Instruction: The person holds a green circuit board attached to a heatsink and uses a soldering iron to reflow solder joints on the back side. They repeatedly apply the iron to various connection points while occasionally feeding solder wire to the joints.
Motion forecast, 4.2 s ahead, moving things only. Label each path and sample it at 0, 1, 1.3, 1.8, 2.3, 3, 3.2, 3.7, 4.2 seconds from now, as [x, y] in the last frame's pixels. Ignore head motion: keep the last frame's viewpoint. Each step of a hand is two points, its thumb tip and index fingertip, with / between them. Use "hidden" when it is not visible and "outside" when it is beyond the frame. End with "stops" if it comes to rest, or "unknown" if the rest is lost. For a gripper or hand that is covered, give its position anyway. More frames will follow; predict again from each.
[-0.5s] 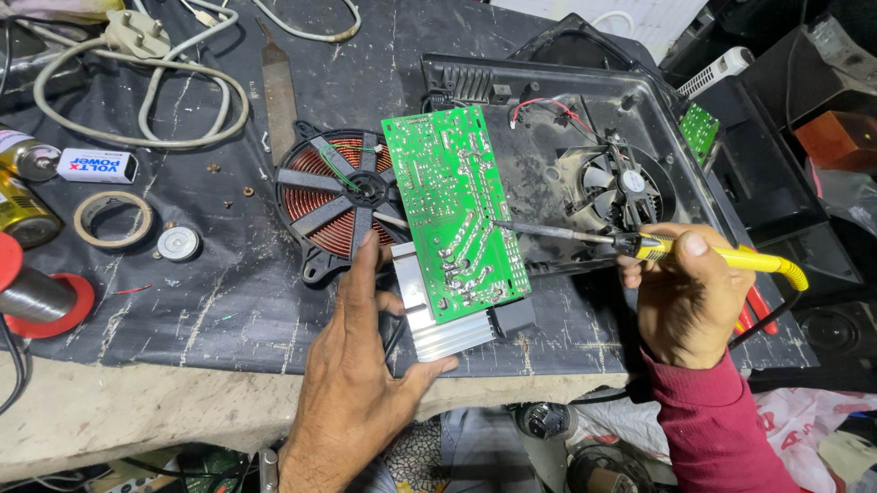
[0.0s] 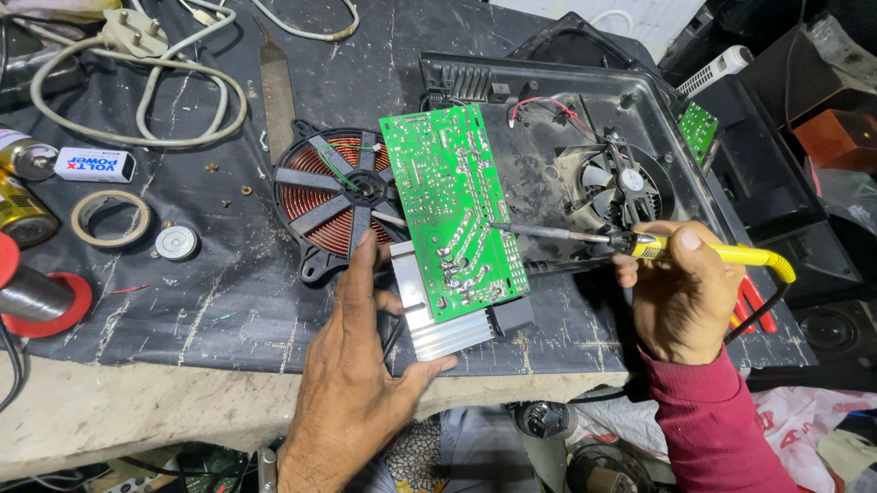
yellow soldering iron: [652, 246] [654, 247] [653, 251] [656, 257] [655, 267] [655, 302] [656, 302] outside [822, 320]
green circuit board with heatsink: [455, 225] [457, 224] [454, 222] [454, 223] [452, 223] [454, 223] [454, 223] [434, 211] [439, 220]
left hand: [454, 366]/[359, 233] [455, 366]/[360, 233] [454, 366]/[358, 233] [453, 366]/[355, 234] [452, 365]/[355, 232] [452, 366]/[359, 234] [452, 364]/[360, 233] [439, 353]/[344, 225] [455, 359]/[369, 222]
right hand: [693, 233]/[650, 238] [696, 241]/[653, 240] [692, 246]/[649, 244] [692, 258]/[650, 251] [689, 279]/[654, 264] [665, 322]/[652, 283] [664, 318]/[651, 282] outside [828, 312]/[816, 313]

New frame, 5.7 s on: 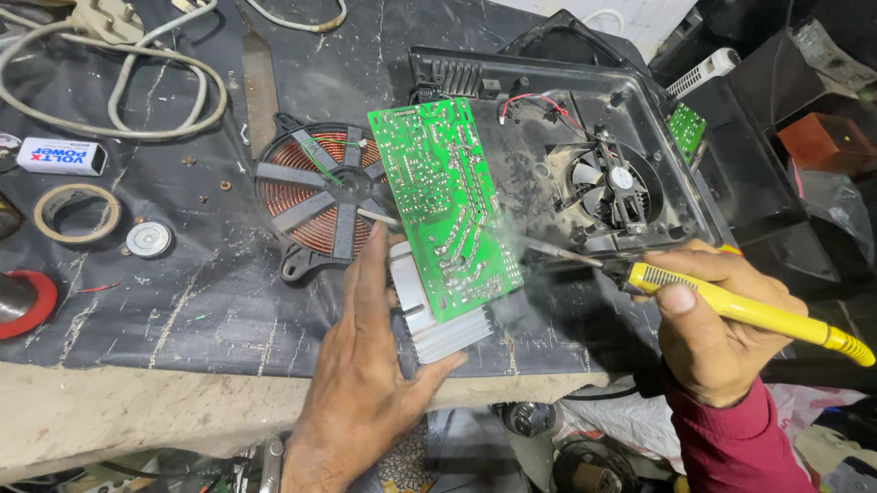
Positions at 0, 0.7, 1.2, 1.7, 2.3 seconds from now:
right hand: [675, 289]/[660, 259] [667, 281]/[658, 252] [669, 282]/[657, 258] [671, 296]/[651, 269] [670, 298]/[652, 275]

